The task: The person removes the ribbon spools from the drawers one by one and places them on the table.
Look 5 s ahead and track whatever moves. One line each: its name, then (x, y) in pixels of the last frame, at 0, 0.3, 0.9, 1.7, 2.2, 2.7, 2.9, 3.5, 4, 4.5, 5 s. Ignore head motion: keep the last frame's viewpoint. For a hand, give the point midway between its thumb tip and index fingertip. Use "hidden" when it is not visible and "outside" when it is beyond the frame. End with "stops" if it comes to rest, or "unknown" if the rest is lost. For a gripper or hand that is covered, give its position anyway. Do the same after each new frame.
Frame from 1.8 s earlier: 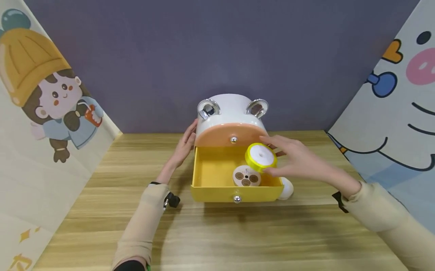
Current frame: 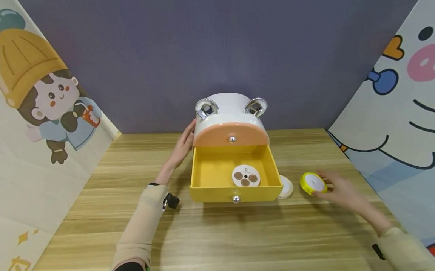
yellow ribbon spool: (313, 183) (313, 186) (310, 188) (309, 189) (304, 188) stops
right hand: (318, 185) (318, 188) (315, 191) (317, 188) (307, 149) (267, 158) (258, 164) (249, 172) (245, 175) (243, 177) (247, 174)

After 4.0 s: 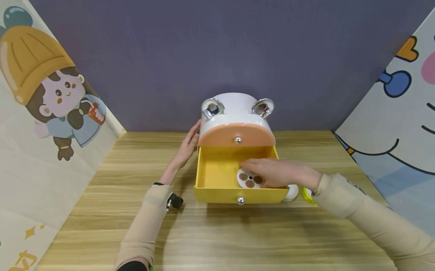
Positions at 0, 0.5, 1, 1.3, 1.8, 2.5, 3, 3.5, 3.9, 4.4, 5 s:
white ribbon spool with brown circles: (250, 178) (251, 178) (251, 174) (253, 168) (272, 155) (304, 160) (318, 181) (308, 198) (300, 208) (292, 220) (288, 226)
right hand: (250, 176) (248, 179) (252, 176) (253, 172) (271, 159) (303, 163) (316, 184) (308, 202) (299, 212) (289, 221) (287, 228)

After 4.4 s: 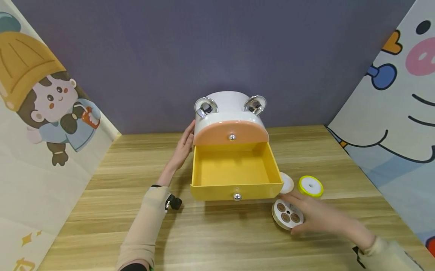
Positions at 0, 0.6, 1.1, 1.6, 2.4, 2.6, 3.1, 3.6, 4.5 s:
yellow drawer: (237, 179) (237, 179) (237, 179) (237, 179) (237, 179) (237, 179) (236, 180) (236, 180) (235, 167)
right hand: (285, 214) (283, 222) (283, 222) (281, 222) (243, 216) (237, 210) (232, 205) (233, 203) (232, 183)

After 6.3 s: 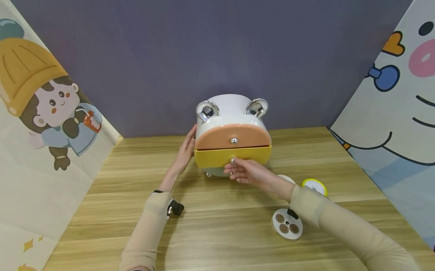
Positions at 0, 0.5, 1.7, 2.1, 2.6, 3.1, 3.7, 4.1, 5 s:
green ribbon spool: hidden hidden hidden hidden hidden hidden (234, 170) (234, 176) (236, 188)
grey-green drawer: (227, 172) (227, 172) (227, 172) (231, 171) (231, 171) (232, 171) (233, 177) (234, 182) (235, 190)
right hand: (230, 164) (230, 162) (231, 179) (232, 178) (230, 176) (230, 178) (231, 188) (232, 196) (233, 211)

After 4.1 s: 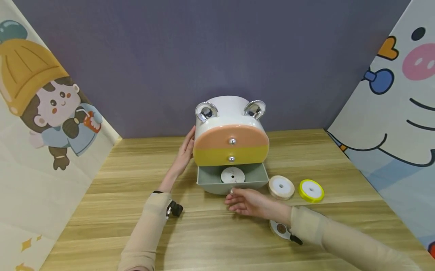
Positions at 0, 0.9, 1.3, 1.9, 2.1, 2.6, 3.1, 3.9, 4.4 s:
green ribbon spool: (232, 176) (234, 187) (234, 192) (235, 193) (235, 193) (235, 193) (235, 193) (234, 192) (236, 182)
grey-green drawer: (232, 181) (233, 190) stops
right hand: (230, 196) (231, 210) (231, 216) (231, 235) (230, 231) (232, 187) (238, 193) (237, 192) (240, 183)

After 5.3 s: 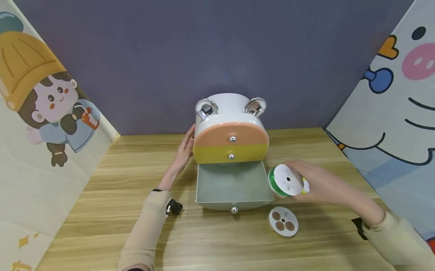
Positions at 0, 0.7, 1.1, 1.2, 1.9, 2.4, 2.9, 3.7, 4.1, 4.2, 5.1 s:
green ribbon spool: (286, 181) (316, 205) (318, 216) (318, 217) stops
right hand: (291, 182) (321, 211) (322, 222) (322, 224) (321, 225) (320, 226) (317, 220) (243, 224) (232, 216) (232, 215) (233, 208)

